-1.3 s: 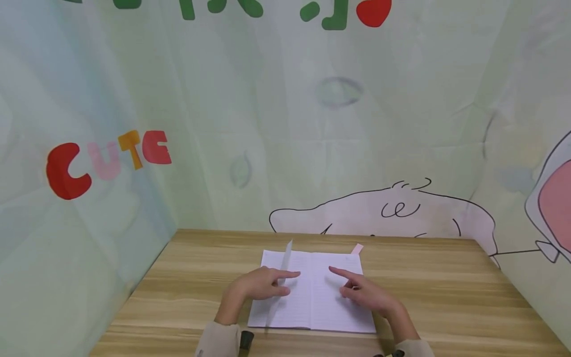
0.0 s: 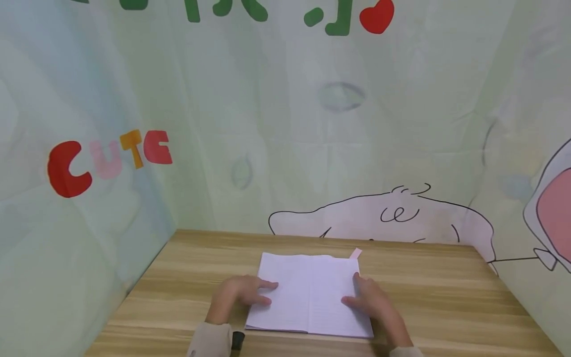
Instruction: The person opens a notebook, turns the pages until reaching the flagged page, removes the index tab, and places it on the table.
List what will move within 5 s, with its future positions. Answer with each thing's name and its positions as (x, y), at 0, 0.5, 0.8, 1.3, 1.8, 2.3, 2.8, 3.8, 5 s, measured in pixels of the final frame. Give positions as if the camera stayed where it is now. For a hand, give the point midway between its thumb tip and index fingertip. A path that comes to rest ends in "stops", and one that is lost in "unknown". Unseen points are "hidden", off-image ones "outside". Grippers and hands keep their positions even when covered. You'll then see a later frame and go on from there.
left hand: (263, 292) (263, 293) (263, 293) (263, 293) (263, 293) (263, 293) (265, 293) (271, 287) (271, 257)
right hand: (338, 285) (332, 285) (331, 288) (326, 277) (333, 265) (338, 257) (329, 260) (302, 270) (301, 275)

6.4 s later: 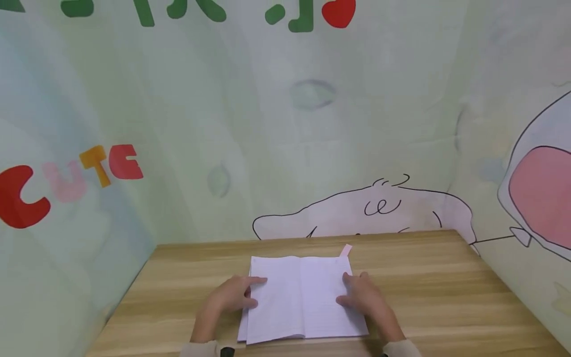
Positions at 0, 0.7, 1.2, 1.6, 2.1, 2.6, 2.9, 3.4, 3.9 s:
left hand: (252, 291) (253, 292) (253, 291) (252, 292) (251, 291) (251, 291) (252, 298) (247, 297) (243, 300)
right hand: (329, 286) (326, 287) (326, 287) (330, 284) (331, 268) (333, 261) (328, 265) (326, 267) (313, 265)

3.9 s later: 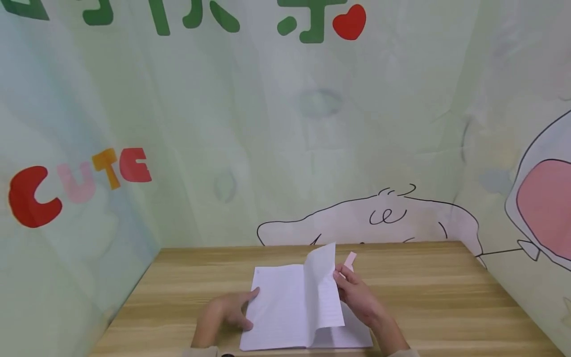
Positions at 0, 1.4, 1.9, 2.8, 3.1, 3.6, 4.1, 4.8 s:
pink index tab: (350, 260) (350, 260) (350, 260) (350, 260) (350, 260) (350, 260) (350, 260) (344, 271)
left hand: (246, 305) (282, 286) (284, 283) (274, 289) (285, 297) (295, 314) (282, 306) (260, 316)
right hand: (318, 272) (287, 294) (287, 286) (297, 276) (298, 276) (310, 276) (313, 274) (324, 267)

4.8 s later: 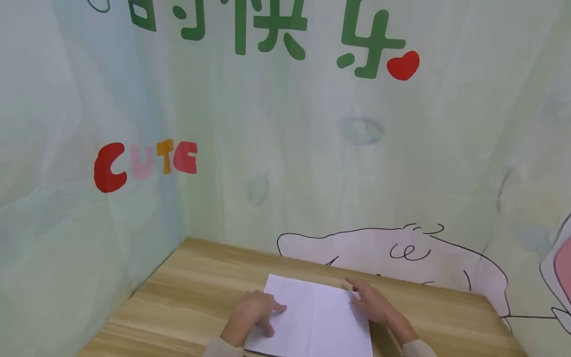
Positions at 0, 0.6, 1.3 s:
pink index tab: (356, 295) (368, 296) (383, 298)
right hand: (337, 286) (342, 295) (359, 294)

